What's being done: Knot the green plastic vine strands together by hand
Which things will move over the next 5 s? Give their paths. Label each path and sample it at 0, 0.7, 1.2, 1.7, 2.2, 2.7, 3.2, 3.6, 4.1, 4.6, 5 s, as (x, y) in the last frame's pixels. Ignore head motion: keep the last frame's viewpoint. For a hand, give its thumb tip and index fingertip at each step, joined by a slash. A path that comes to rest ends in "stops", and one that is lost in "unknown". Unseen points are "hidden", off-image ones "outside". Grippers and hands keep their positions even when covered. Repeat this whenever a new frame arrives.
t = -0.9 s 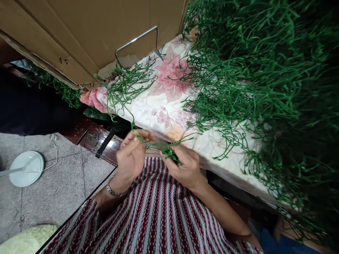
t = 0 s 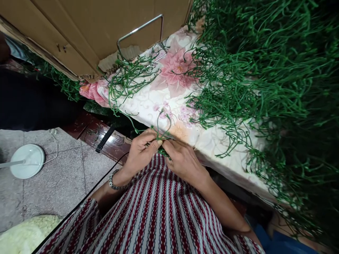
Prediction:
knotted green plastic vine bundle: (163, 147) (161, 159) (173, 174) (183, 167) (174, 155) (165, 158) (204, 163) (208, 161) hidden hidden hidden
left hand: (162, 140)/(165, 142) (156, 133)/(156, 140) (155, 133)/(157, 140) (151, 131)/(154, 138) (158, 140)/(158, 149) (155, 156)/(155, 163) (146, 158)/(148, 168) (158, 145)/(162, 146) (157, 142)/(164, 140) (158, 23)/(164, 9) (182, 76)/(185, 59)
right hand: (168, 153)/(160, 146) (157, 163)/(160, 170) (166, 175)/(181, 184) (173, 169)/(181, 177) (171, 159)/(170, 166) (173, 155)/(161, 145) (192, 165)/(186, 171) (199, 159)/(196, 165) unknown

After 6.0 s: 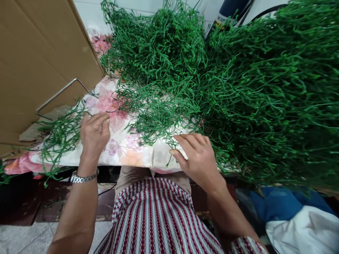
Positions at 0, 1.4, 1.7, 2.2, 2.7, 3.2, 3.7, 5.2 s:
knotted green plastic vine bundle: hidden hidden hidden (163, 155) (164, 174) (166, 176) (166, 180) (160, 173)
loose green plastic vine strands: hidden (123, 172) (115, 182) (121, 187) (150, 212) (151, 203) (149, 214) (149, 214)
left hand: (108, 120)/(112, 117) (133, 146)/(131, 139) (121, 150)/(122, 143) (126, 162)/(129, 150) (154, 173)/(160, 169) (155, 179)/(159, 174) (156, 176)/(157, 183) (155, 174)/(157, 170)
right hand: (172, 151)/(174, 138) (132, 178)/(128, 167) (147, 161)/(143, 148) (178, 159)/(175, 151) (162, 181)/(161, 168) (164, 176)/(160, 174) (162, 196)/(156, 166) (153, 180)/(154, 174)

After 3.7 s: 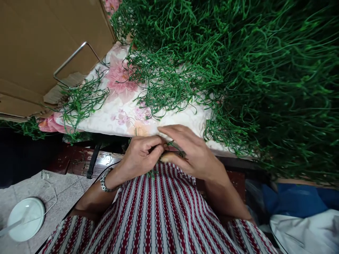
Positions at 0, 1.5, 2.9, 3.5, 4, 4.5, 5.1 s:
knotted green plastic vine bundle: (173, 148) (168, 142) (171, 148) (166, 150) (184, 140) (158, 140) (177, 131)
left hand: (163, 144)/(164, 152) (162, 141)/(165, 138) (160, 150)/(152, 155) (157, 143)/(158, 148) (151, 120)/(146, 127) (152, 116)/(150, 121) (159, 133)/(157, 136)
right hand: (167, 160)/(163, 131) (160, 147)/(162, 143) (166, 150)/(166, 151) (159, 154)/(161, 159) (177, 137)/(174, 142) (152, 143)/(150, 140) (168, 131)/(165, 129)

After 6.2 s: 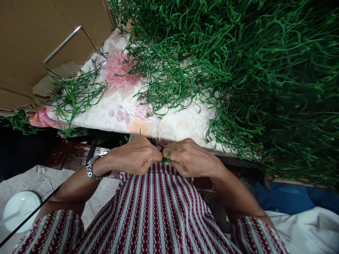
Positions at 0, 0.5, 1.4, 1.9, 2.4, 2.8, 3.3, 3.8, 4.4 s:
knotted green plastic vine bundle: (167, 158) (167, 171) (214, 150) (168, 130) (162, 135) (161, 145) (170, 150) (179, 136) (172, 133)
left hand: (151, 158)/(146, 164) (147, 168)/(141, 173) (138, 158)/(134, 165) (159, 127)/(157, 134) (153, 121)/(154, 126) (158, 119)/(151, 130) (150, 102)/(148, 112) (154, 119)/(155, 122) (161, 134)/(161, 131)
right hand: (172, 157)/(169, 161) (168, 170)/(173, 176) (185, 158)/(184, 163) (158, 132)/(158, 122) (155, 135)/(154, 136) (156, 141)/(159, 148) (158, 149)/(161, 156) (168, 134)/(170, 136) (166, 136)/(165, 132)

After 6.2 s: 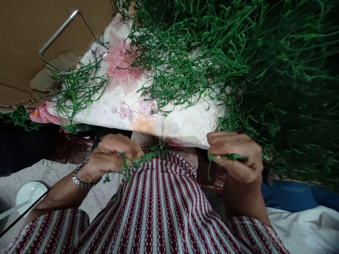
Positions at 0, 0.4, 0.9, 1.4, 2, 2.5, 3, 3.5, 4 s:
knotted green plastic vine bundle: (229, 157) (176, 137) (169, 138) (173, 158) hidden hidden hidden hidden hidden
green plastic vine sprig: hidden hidden (151, 119) (132, 129) (132, 122) (143, 120) (97, 114) (97, 103) (108, 107)
left hand: (142, 160)/(134, 165) (162, 135)/(161, 132) (157, 128)/(153, 128) (137, 134)/(132, 133) (144, 138)/(141, 133) (155, 129)/(154, 128) (82, 91)/(72, 82) (111, 114)/(110, 116) (129, 121)/(125, 125)
right hand: (202, 158)/(203, 166) (169, 138)/(168, 138) (160, 140)/(166, 145) (166, 158)/(167, 164) (223, 126)/(248, 105) (254, 138)/(250, 128) (169, 141)/(163, 138) (147, 145)/(141, 130) (162, 150)/(159, 141)

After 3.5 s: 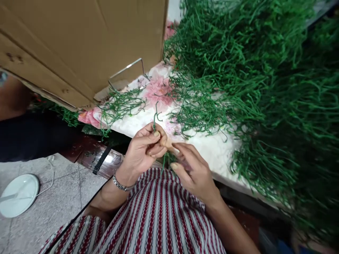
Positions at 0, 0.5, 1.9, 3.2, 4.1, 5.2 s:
green plastic vine sprig: (155, 123) (164, 129) (197, 156) (179, 158) (183, 166) (185, 169)
left hand: (163, 134)/(160, 134) (176, 142)/(171, 144) (187, 158)/(188, 158) (174, 160)/(175, 160) (175, 166)/(179, 167) (173, 168)/(177, 171)
right hand: (175, 163)/(172, 149) (187, 171)/(185, 162) (196, 159)/(192, 153) (182, 162)/(181, 154) (182, 169)/(180, 163) (186, 167)/(185, 170)

